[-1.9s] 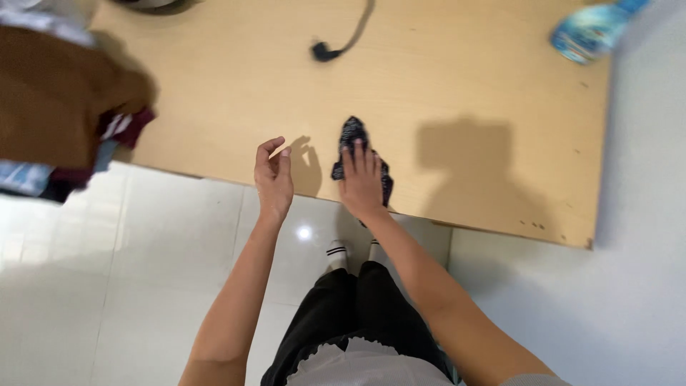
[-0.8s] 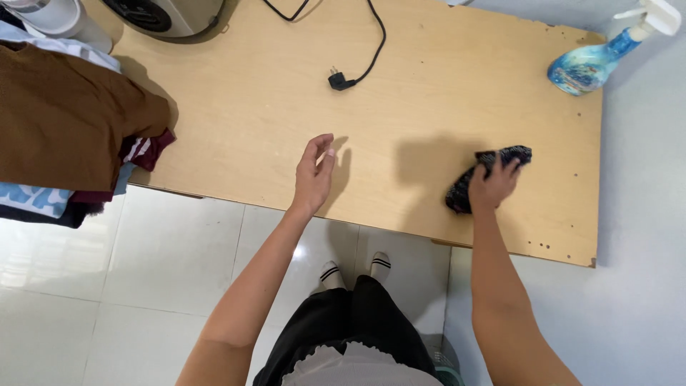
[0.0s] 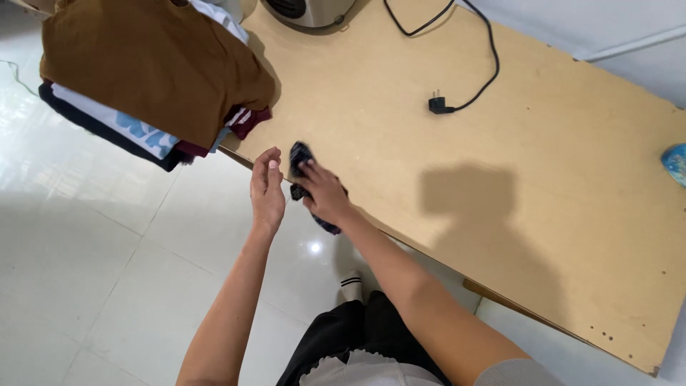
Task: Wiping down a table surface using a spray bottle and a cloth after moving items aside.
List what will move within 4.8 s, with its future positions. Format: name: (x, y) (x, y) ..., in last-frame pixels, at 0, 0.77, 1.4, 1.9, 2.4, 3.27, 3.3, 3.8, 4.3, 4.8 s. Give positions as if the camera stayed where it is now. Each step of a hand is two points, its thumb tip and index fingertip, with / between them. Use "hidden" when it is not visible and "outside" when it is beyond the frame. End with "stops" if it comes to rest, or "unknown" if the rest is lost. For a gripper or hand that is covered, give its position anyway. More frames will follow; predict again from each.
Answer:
dark patterned cloth: (309, 184) (600, 202) (520, 124) (416, 39) (444, 26) (498, 45) (488, 38) outside outside outside
black power cord with plug: (482, 43) (482, 43) outside outside outside outside outside outside outside outside
left hand: (272, 161)/(276, 149) (451, 133)/(456, 115) (420, 84)/(427, 71) outside outside outside outside outside outside outside
right hand: (305, 200)/(295, 176) (632, 197)/(641, 188) (508, 121)/(531, 102) (400, 46)/(418, 23) (465, 20)/(459, 16) (492, 39)/(512, 21) (481, 32)/(501, 14) outside (388, 20)/outside outside

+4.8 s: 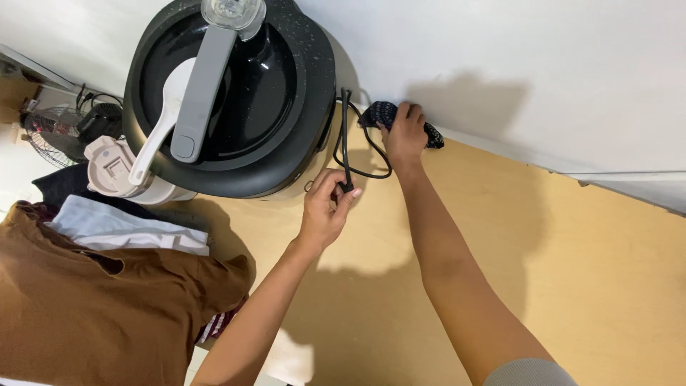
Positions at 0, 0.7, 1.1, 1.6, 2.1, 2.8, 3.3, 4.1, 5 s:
dark patterned cloth: (399, 122) (430, 157) (412, 127) (412, 124) (417, 122) (438, 136) stops
black and silver rice cooker: (230, 96) (230, 96) (230, 96) (230, 96) (230, 96) (230, 96) (243, 95) (277, 135) (351, 270)
black power cord with plug: (350, 142) (354, 143) (347, 138) (343, 119) (340, 133) (292, 93) (268, 50) (260, 85) (373, 259)
left hand: (358, 189)/(348, 185) (364, 190)/(356, 185) (351, 187)/(344, 179) (342, 173)/(338, 157) (330, 186)/(322, 173) (229, 124)/(217, 133) (231, 107)/(210, 93) (272, 164)/(248, 166) (361, 318)/(338, 326)
right hand: (379, 125)/(404, 106) (410, 161)/(428, 144) (392, 122)/(422, 105) (371, 128)/(386, 111) (399, 144)/(396, 119) (340, 85)/(344, 63) (280, 43)/(289, 52) (253, 83)/(279, 98) (400, 249)/(394, 249)

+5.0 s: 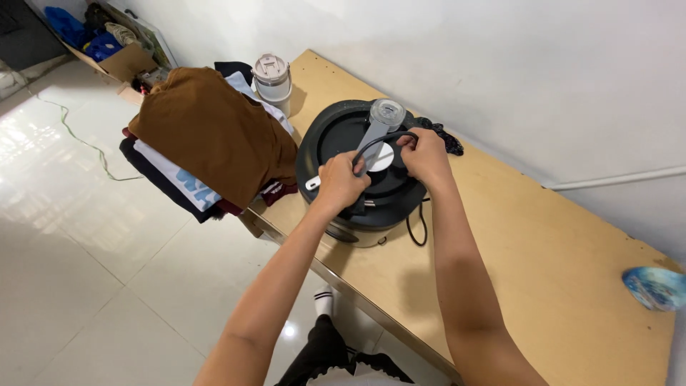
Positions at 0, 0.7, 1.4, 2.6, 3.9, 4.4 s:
black and silver rice cooker: (362, 172) (359, 197) (296, 250) (21, 279) (79, 201) (101, 207)
black power cord with plug: (388, 138) (374, 157) (288, 209) outside (63, 201) (86, 207)
left hand: (365, 180)/(351, 174) (367, 204)/(354, 188) (288, 264)/(262, 243) (14, 300)/outside (67, 221)/(62, 212) (87, 218)/(81, 216)
right hand: (405, 143)/(400, 146) (378, 174)/(377, 148) (318, 230)/(308, 211) (37, 251)/(6, 243) (82, 198)/(64, 198) (103, 202)/(94, 207)

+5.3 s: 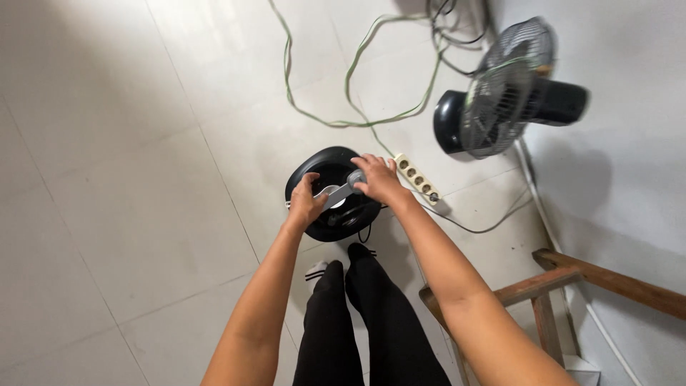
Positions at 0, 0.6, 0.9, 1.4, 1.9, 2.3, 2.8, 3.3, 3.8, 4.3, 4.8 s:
black and silver rice cooker: (334, 194) (390, 229) stops
left hand: (327, 194)/(316, 174) (494, 199)/(496, 178) outside outside outside outside outside outside outside outside outside
right hand: (357, 190)/(352, 161) (589, 201)/(589, 199) outside outside outside outside outside outside outside outside outside

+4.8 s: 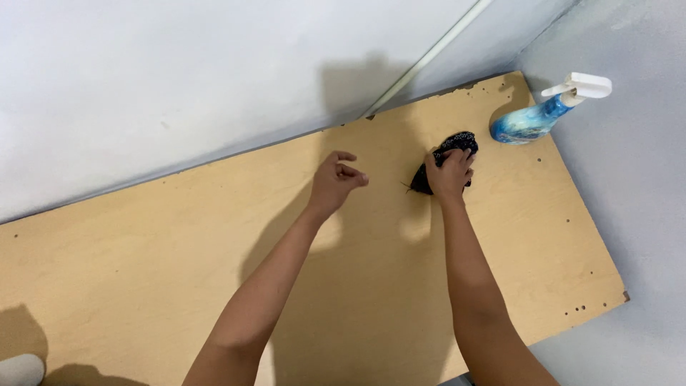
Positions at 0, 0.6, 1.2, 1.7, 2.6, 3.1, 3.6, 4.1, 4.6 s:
dark patterned cloth: (445, 161) (411, 129) (271, 185) (125, 265) outside outside outside outside outside
left hand: (365, 176)/(354, 159) (333, 135)/(341, 132) (240, 160)/(243, 144) (13, 269)/(53, 233) outside outside outside outside outside
right hand: (426, 156)/(445, 150) (396, 126)/(404, 104) (283, 179)/(282, 146) (181, 217)/(173, 185) outside outside outside outside outside

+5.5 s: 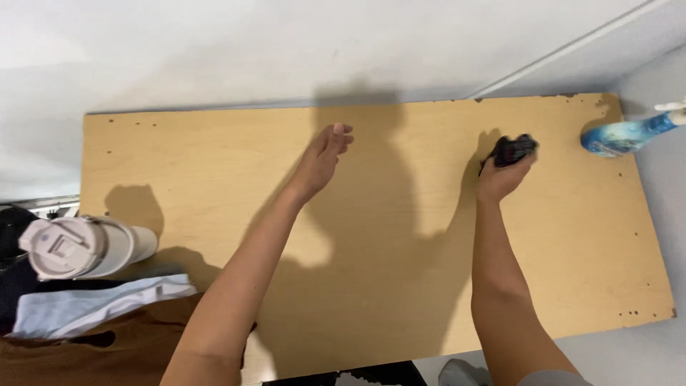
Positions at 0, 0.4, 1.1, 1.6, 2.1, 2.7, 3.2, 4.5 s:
dark patterned cloth: (511, 151) (469, 154) (238, 149) (113, 200) (100, 207) (183, 149) (406, 155) (243, 185)
white lidded tumbler: (86, 246) (86, 246) (86, 246) (86, 246) (187, 247) (180, 225) (233, 132) (260, 111)
left hand: (338, 128)/(348, 132) (323, 146)/(335, 152) outside/(44, 153) (64, 282)/(14, 230) (141, 311)/(91, 230) (146, 266)/(112, 213) (226, 156)/(194, 94) (43, 128)/(48, 108)
right hand: (492, 158)/(532, 152) (452, 157)/(474, 141) (238, 176)/(231, 158) (123, 235)/(118, 220) (111, 234)/(99, 219) (194, 128)/(184, 134) (406, 155)/(426, 145) (245, 206)/(245, 175)

